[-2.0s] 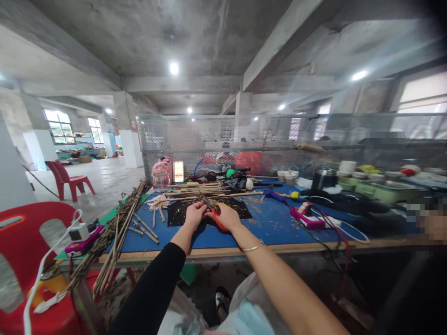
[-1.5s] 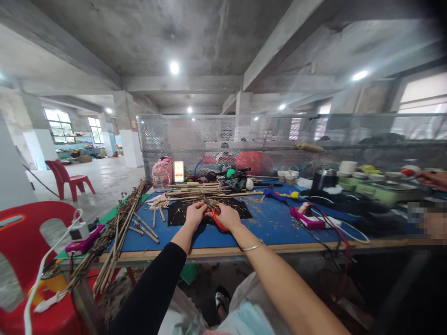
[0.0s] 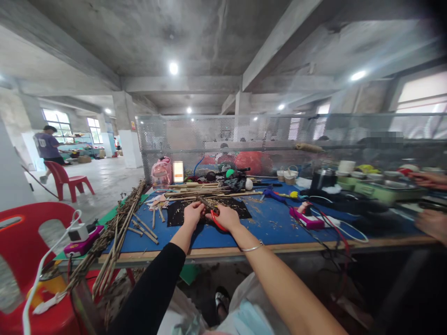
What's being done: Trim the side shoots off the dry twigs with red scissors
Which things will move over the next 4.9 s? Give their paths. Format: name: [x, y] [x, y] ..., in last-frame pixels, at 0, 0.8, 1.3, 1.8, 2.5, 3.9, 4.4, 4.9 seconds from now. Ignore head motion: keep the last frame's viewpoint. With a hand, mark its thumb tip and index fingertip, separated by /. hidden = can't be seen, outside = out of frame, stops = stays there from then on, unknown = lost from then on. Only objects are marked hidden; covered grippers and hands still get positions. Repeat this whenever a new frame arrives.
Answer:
red-handled scissors: [213, 216] [214, 216] [214, 216] [214, 216] [213, 215] [229, 195] [240, 191] [240, 191]
thin dry twig: [203, 204] [204, 204] [204, 204] [202, 203] [200, 202] [197, 197] hidden hidden
left hand: [206, 204]/[206, 204] [208, 204]/[207, 203] [205, 202]/[203, 202] [206, 204]/[205, 202] [203, 203]/[201, 199] [186, 202]/[187, 200] [199, 194]/[203, 192] [199, 190]/[201, 187]
right hand: [207, 215]/[217, 214] [207, 214]/[216, 210] [207, 214]/[217, 214] [207, 215]/[216, 210] [207, 216]/[217, 212] [219, 192]/[223, 200] [236, 185]/[234, 193] [238, 187]/[235, 195]

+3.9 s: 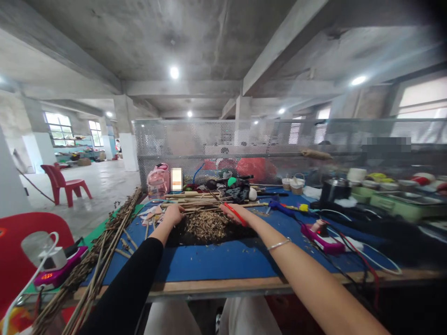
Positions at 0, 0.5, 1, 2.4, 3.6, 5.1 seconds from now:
red-handled scissors: [231, 209] [244, 205] [244, 204] [240, 209] stops
left hand: [183, 216]/[185, 213] [199, 206]/[202, 204] [199, 201]/[201, 198] [196, 201]/[194, 204] [194, 203]/[193, 204] [204, 198]/[205, 200]
right hand: [220, 207]/[225, 215] [240, 199]/[237, 207] [242, 201]/[238, 209] [237, 207]/[234, 213] stops

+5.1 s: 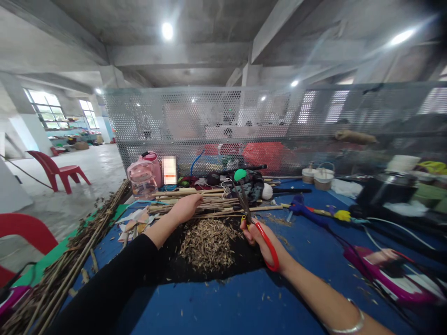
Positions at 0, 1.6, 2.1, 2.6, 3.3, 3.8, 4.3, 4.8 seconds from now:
red-handled scissors: [254, 226] hidden [243, 232] [243, 231] [230, 249] [224, 257] [222, 255] [221, 257]
thin dry twig: hidden [209, 211] [183, 231] [213, 253] [201, 241] [210, 253] [208, 248] [207, 247]
left hand: [201, 201]/[203, 202] [209, 210]/[211, 204] [186, 225]/[182, 225] [223, 267]/[217, 250] [203, 242]/[202, 239] [215, 256]/[211, 253] [213, 252]/[210, 246] [212, 248]/[210, 245]

